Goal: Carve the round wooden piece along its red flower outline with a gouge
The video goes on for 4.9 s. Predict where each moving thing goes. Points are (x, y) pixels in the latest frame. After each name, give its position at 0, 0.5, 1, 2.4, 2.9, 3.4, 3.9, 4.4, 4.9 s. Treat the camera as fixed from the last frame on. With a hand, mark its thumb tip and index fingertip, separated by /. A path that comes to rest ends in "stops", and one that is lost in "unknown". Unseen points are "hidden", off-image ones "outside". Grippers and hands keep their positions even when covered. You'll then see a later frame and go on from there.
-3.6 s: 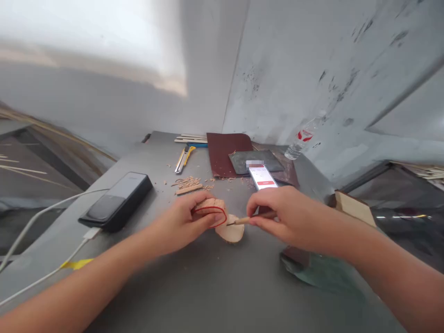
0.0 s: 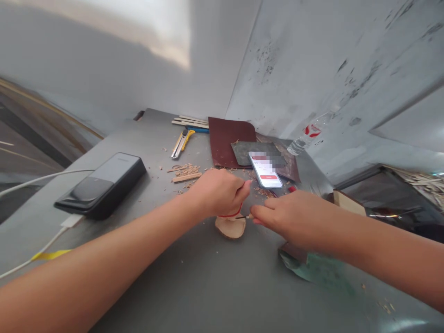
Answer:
round wooden piece with red flower outline: (228, 213) (227, 213) (228, 213) (226, 216) (225, 221) (224, 223) (225, 224) (228, 218) (228, 219)
wooden-handled carving gouge: (255, 218) (254, 219) (255, 223) (258, 233) (257, 230) (255, 230) (254, 230) (256, 223) (254, 224)
left hand: (249, 183)/(232, 197) (248, 182)/(230, 197) (249, 182)/(230, 196) (243, 183)/(229, 202) (244, 194)/(230, 209) (243, 193)/(229, 210) (243, 194)/(229, 212) (249, 186)/(233, 201) (249, 187)/(235, 202)
right hand: (267, 220)/(266, 223) (263, 225)/(262, 229) (261, 228)/(261, 232) (270, 237)/(263, 238) (260, 230)/(271, 244) (259, 230)/(264, 236) (267, 225)/(258, 227) (286, 223)/(267, 227) (283, 232)/(260, 230)

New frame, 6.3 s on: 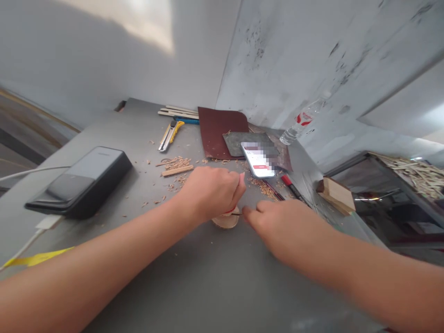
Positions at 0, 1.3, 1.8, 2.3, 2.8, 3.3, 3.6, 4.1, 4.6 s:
right hand: (268, 226)/(255, 227) (270, 232)/(253, 230) (268, 241)/(249, 234) (257, 219)/(259, 228) (254, 216)/(262, 230) (255, 216)/(260, 230) (269, 221)/(254, 221) (269, 219)/(252, 219) (264, 217)/(257, 220)

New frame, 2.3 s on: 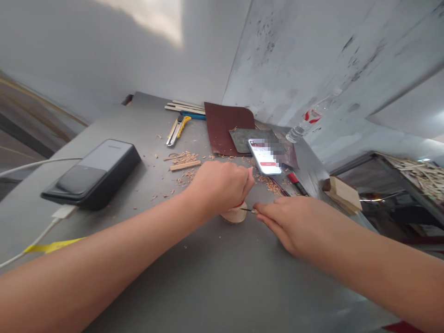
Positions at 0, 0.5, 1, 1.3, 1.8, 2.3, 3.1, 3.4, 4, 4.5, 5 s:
round wooden piece with red flower outline: (232, 204) (233, 204) (233, 205) (233, 205) (233, 205) (231, 200) (229, 208) (225, 198) (218, 192) (223, 189) (227, 191)
wooden-handled carving gouge: (259, 213) (258, 210) (257, 211) (255, 211) (255, 212) (262, 214) (258, 217) (251, 205) (238, 198) (241, 198) (250, 199)
left hand: (250, 172)/(233, 189) (247, 169)/(232, 188) (247, 171)/(232, 187) (246, 170)/(232, 187) (247, 170)/(232, 188) (247, 168)/(230, 187) (252, 187)/(248, 188) (243, 161)/(239, 172) (216, 170)/(216, 176) (226, 194)/(223, 181) (231, 213)/(223, 177)
right hand: (266, 215)/(268, 225) (264, 213)/(272, 226) (265, 212)/(269, 226) (279, 218)/(262, 217) (279, 215)/(261, 215) (275, 213)/(267, 216) (259, 218)/(265, 227) (246, 210)/(244, 205) (231, 209)/(217, 189) (229, 206)/(220, 188) (233, 205)/(226, 185)

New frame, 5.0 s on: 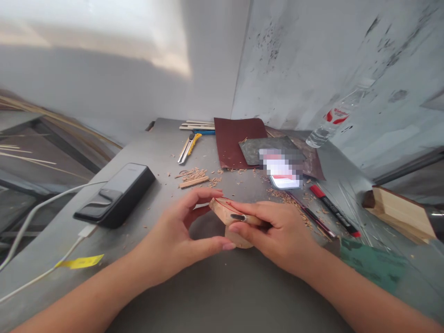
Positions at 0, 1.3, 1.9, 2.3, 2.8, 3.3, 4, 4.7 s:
round wooden piece with red flower outline: (227, 212) (201, 227) (201, 219) (200, 218) (203, 221) (203, 217) (208, 222) (222, 214)
wooden-handled carving gouge: (253, 221) (250, 225) (250, 228) (248, 233) (245, 231) (253, 222) (272, 201) (288, 219)
left hand: (229, 240)/(222, 197) (201, 195)/(214, 211) (214, 216)/(218, 214) (215, 222)/(214, 215) (222, 229)/(218, 220) (225, 221)/(215, 207) (221, 205)/(218, 201) (220, 213)/(222, 193)
right hand: (232, 229)/(227, 205) (238, 233)/(240, 249) (248, 237)/(224, 210) (244, 241)/(220, 207) (246, 241)/(225, 204) (246, 223)/(230, 204) (267, 194)/(267, 191) (282, 194)/(280, 199)

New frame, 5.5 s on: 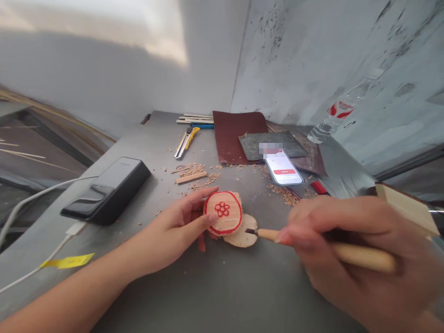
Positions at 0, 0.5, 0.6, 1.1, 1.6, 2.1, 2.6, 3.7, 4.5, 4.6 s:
wooden-handled carving gouge: (319, 247) (280, 234) (291, 232) (313, 198) (270, 196) (266, 206) (259, 200) (265, 197) (259, 188) (262, 190)
left hand: (223, 208)/(223, 190) (223, 209)/(224, 191) (221, 210)/(224, 192) (231, 246)/(222, 196) (222, 239)/(227, 189) (223, 237)/(225, 189) (229, 237)/(226, 192) (224, 242)/(227, 198) stops
right hand: (270, 223)/(284, 230) (253, 222)/(260, 236) (255, 217)/(260, 229) (293, 172)/(284, 202) (264, 147)/(292, 203) (267, 166)/(292, 216) (253, 164)/(264, 211) (259, 158)/(278, 212) (261, 145)/(273, 181) (266, 143)/(274, 180)

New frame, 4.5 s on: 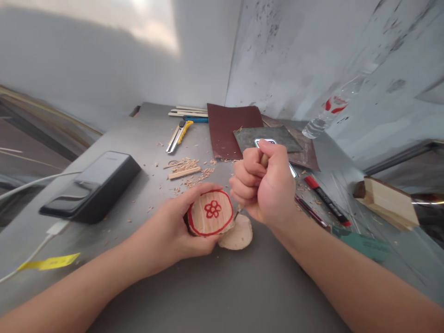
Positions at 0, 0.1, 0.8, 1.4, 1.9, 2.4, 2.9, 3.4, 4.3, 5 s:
wooden-handled carving gouge: (253, 183) (256, 185) (269, 206) (255, 225) (247, 231) (250, 229) (248, 230) (252, 229) (256, 223) hidden
left hand: (221, 236)/(221, 192) (220, 236)/(221, 193) (216, 241)/(220, 191) (208, 250)/(222, 200) (216, 248)/(224, 200) (221, 248)/(222, 209) (218, 242)/(221, 202) (213, 244)/(223, 200) (216, 245)/(224, 192) (213, 227)/(223, 197)
right hand: (256, 139)/(267, 176) (261, 137)/(269, 175) (254, 206)/(268, 216) (300, 242)/(258, 236) (298, 268)/(287, 268) (300, 245)/(267, 241) (278, 255)/(267, 251) (297, 244)/(261, 235) (312, 238)/(275, 235) unknown

